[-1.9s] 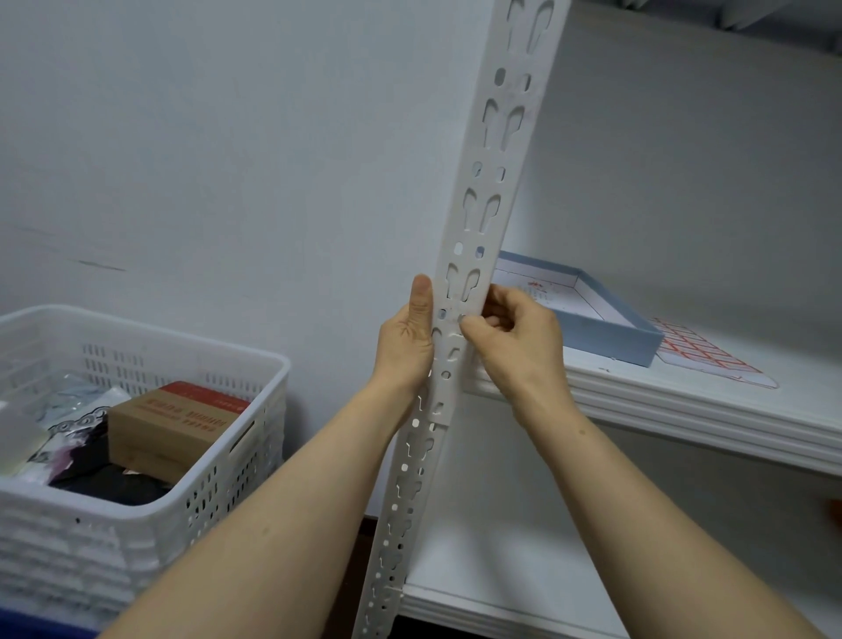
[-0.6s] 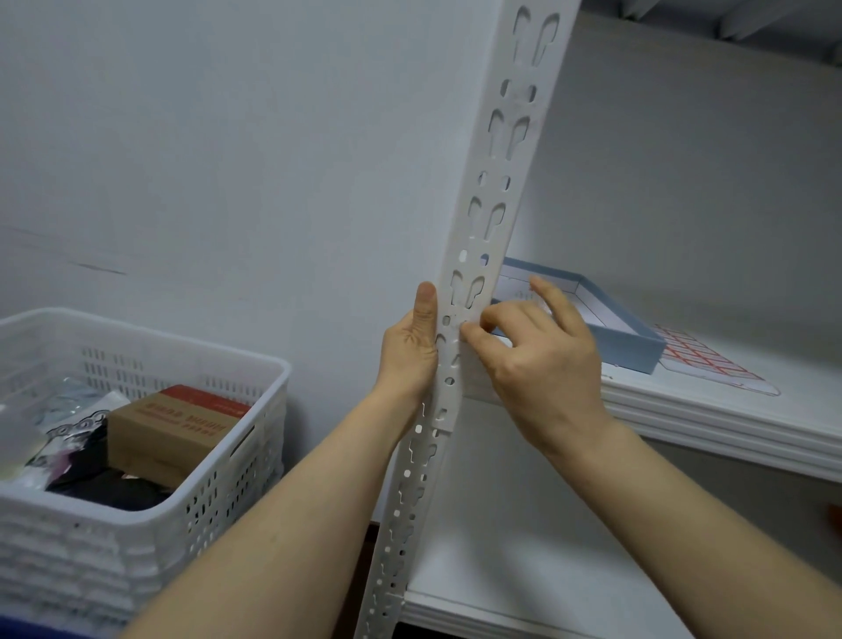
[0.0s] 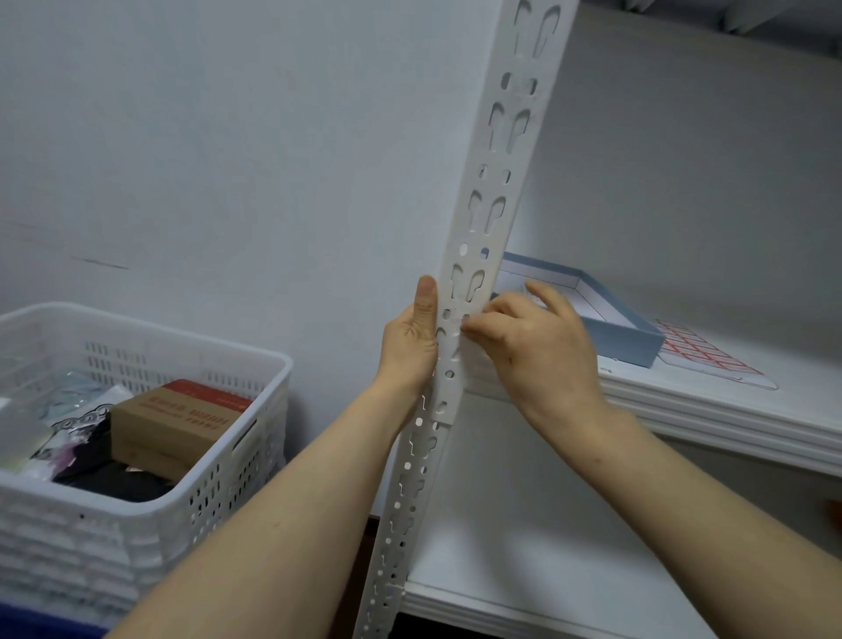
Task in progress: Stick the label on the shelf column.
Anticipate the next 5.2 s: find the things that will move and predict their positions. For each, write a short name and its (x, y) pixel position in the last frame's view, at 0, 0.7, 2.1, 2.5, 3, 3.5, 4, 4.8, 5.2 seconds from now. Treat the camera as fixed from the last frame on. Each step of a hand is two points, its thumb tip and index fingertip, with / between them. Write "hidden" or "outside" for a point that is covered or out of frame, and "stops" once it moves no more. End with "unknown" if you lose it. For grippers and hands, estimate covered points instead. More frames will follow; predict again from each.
left hand: (427, 271)/(464, 308) (426, 272)/(465, 306) (425, 272)/(466, 303) (448, 281)/(472, 319) (451, 323)/(465, 303) (453, 308)/(471, 312) (460, 309)/(469, 325) (462, 308)/(472, 313) (465, 304)/(473, 304)
right hand: (488, 334)/(476, 328) (482, 329)/(473, 315) (474, 320)/(467, 318) (475, 327)/(503, 288) (483, 337)/(472, 292) (478, 338)/(473, 287) (482, 341)/(472, 285) stops

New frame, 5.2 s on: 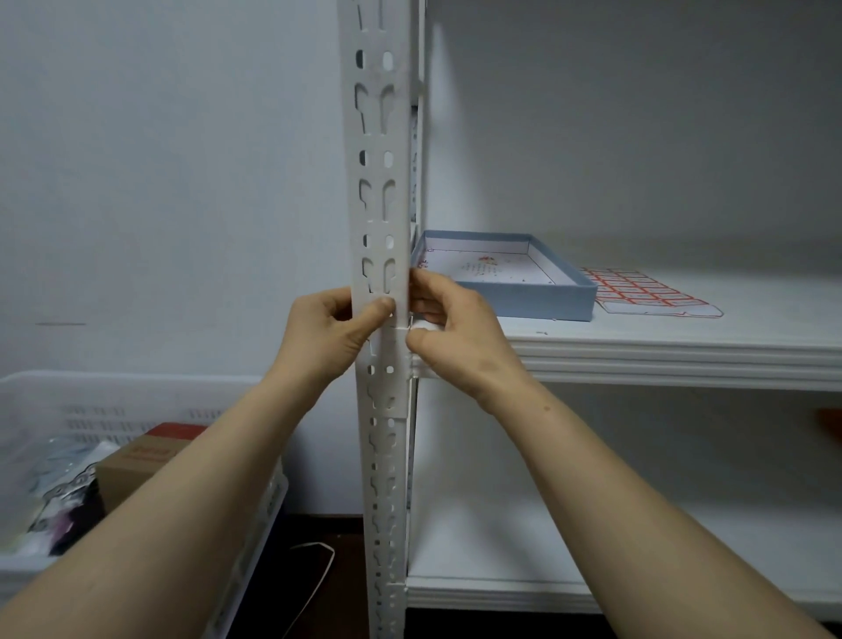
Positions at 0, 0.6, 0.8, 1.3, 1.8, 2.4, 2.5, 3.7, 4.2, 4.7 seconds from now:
left hand: (387, 296)/(395, 295) (391, 296)/(395, 293) (387, 301)/(396, 293) (390, 302)/(398, 294) (391, 299)/(398, 293) (393, 298)/(396, 290) (393, 297)/(397, 289) (484, 226)/(524, 235) (515, 241)/(530, 242) (518, 235)/(523, 251)
right hand: (405, 331)/(385, 281) (410, 335)/(386, 279) (404, 332)/(385, 278) (401, 333)/(387, 278) (403, 336)/(388, 282) (407, 338)/(388, 286) (408, 339)/(385, 289) (544, 248)/(526, 221) (526, 234)/(541, 243) (547, 222)/(527, 204)

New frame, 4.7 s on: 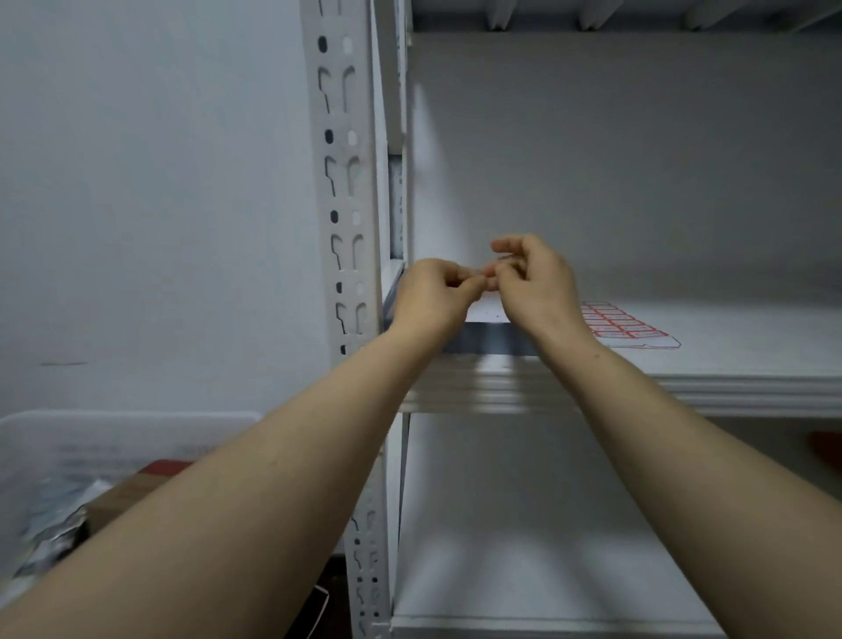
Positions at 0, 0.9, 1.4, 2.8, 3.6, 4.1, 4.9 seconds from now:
left hand: (480, 277)/(485, 291) (369, 282)/(397, 290) (373, 366)/(362, 335) (378, 340)/(371, 331) (336, 324)/(363, 328) stops
right hand: (507, 264)/(490, 248) (452, 297)/(439, 300) (397, 333)/(386, 334) (388, 340)/(373, 339) (377, 343)/(372, 346) (373, 337)/(372, 350) (370, 333)/(374, 351)

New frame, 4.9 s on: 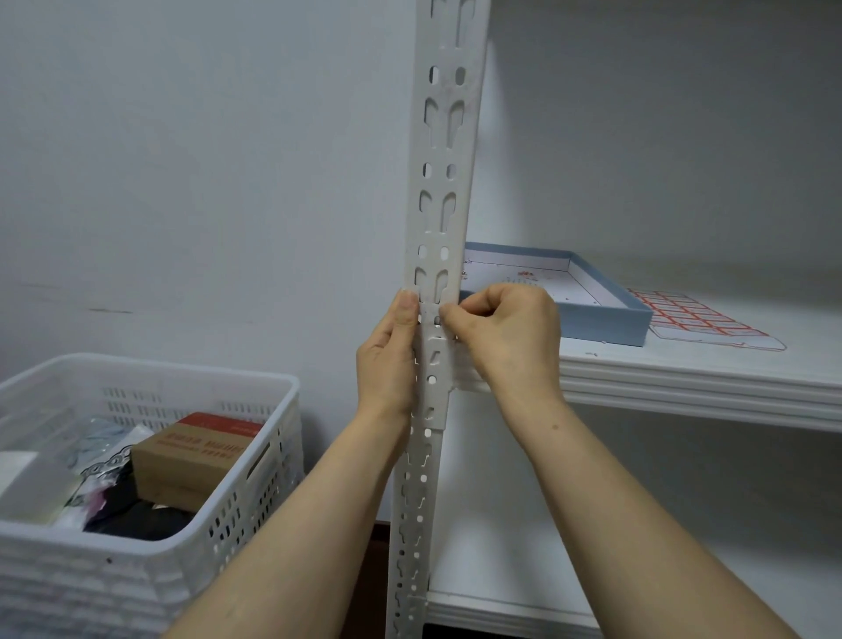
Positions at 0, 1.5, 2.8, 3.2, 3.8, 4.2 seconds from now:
left hand: (415, 293)/(442, 297) (427, 309)/(441, 289) (436, 310)/(447, 307) stops

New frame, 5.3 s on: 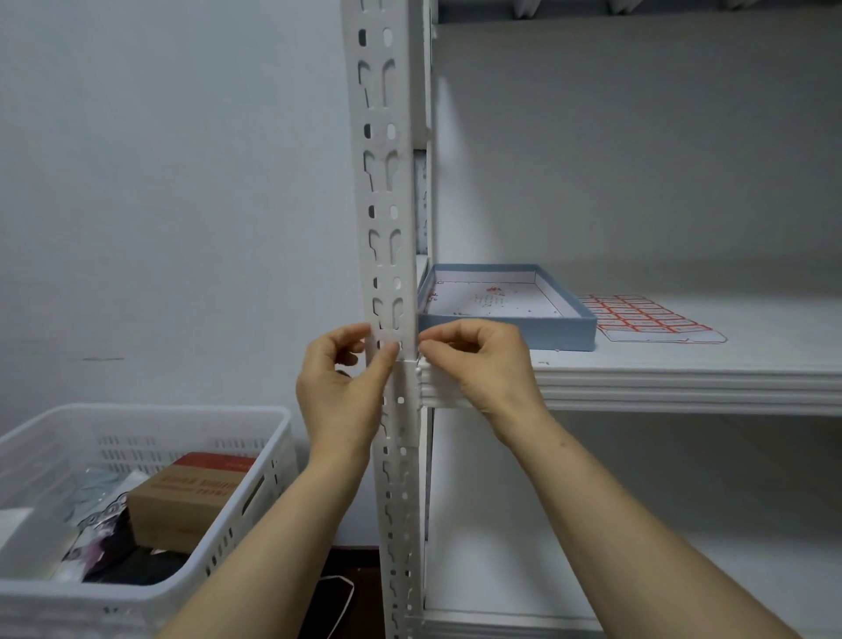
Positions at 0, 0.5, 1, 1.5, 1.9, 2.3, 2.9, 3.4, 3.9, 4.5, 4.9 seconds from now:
left hand: (391, 341)/(367, 324) (398, 347)/(398, 315) (382, 337)/(374, 329) (367, 325)/(396, 337) (367, 325)/(393, 333) (367, 325)/(394, 334) (369, 325)/(396, 331) (369, 325)/(396, 337) (368, 331)/(391, 331) stops
right hand: (421, 344)/(416, 339) (419, 345)/(415, 343) (417, 343)/(411, 341) (394, 343)/(402, 338) (386, 362)/(389, 350) (389, 358)/(390, 349) (409, 349)/(406, 347) (408, 347)/(406, 345) (420, 348)/(415, 341) (423, 353)/(415, 346) (421, 355)/(416, 353)

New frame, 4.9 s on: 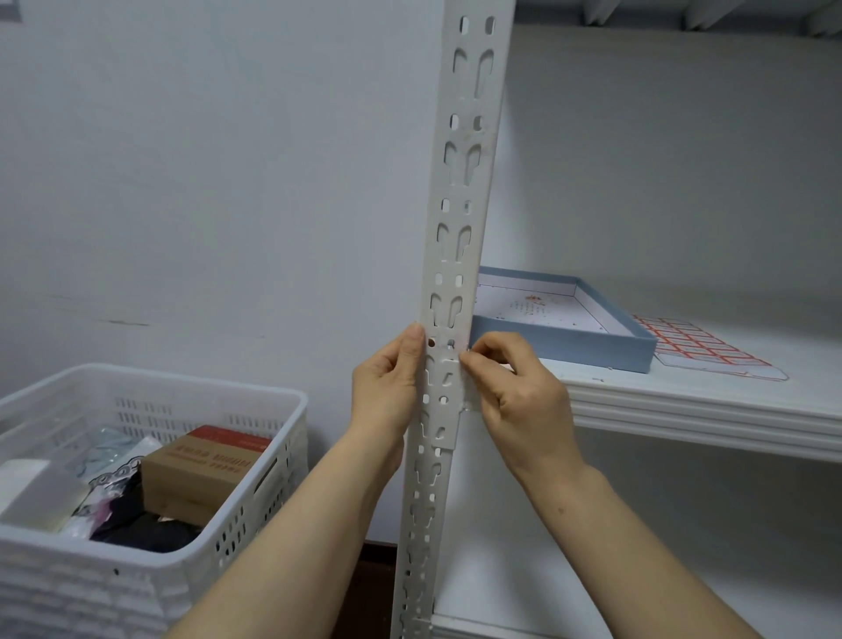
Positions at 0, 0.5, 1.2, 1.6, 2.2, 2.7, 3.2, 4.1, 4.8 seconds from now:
small white label scrap: (459, 354) (466, 349) (470, 351) (520, 315) (605, 239) (601, 245) hidden hidden hidden
left hand: (421, 325)/(444, 329) (420, 324)/(440, 327) (418, 325)/(440, 329) (462, 306)/(470, 281) (609, 244)/(605, 238) (597, 239)/(595, 256) (554, 254)/(558, 268) (547, 294)/(555, 266) (446, 355)/(387, 325)
right hand: (477, 356)/(467, 354) (458, 351)/(466, 348) (475, 346)/(471, 351) (549, 307)/(530, 313) (597, 234)/(595, 253) (598, 243)/(603, 256) (623, 249)/(610, 271) (589, 290)/(577, 304) (488, 335)/(473, 303)

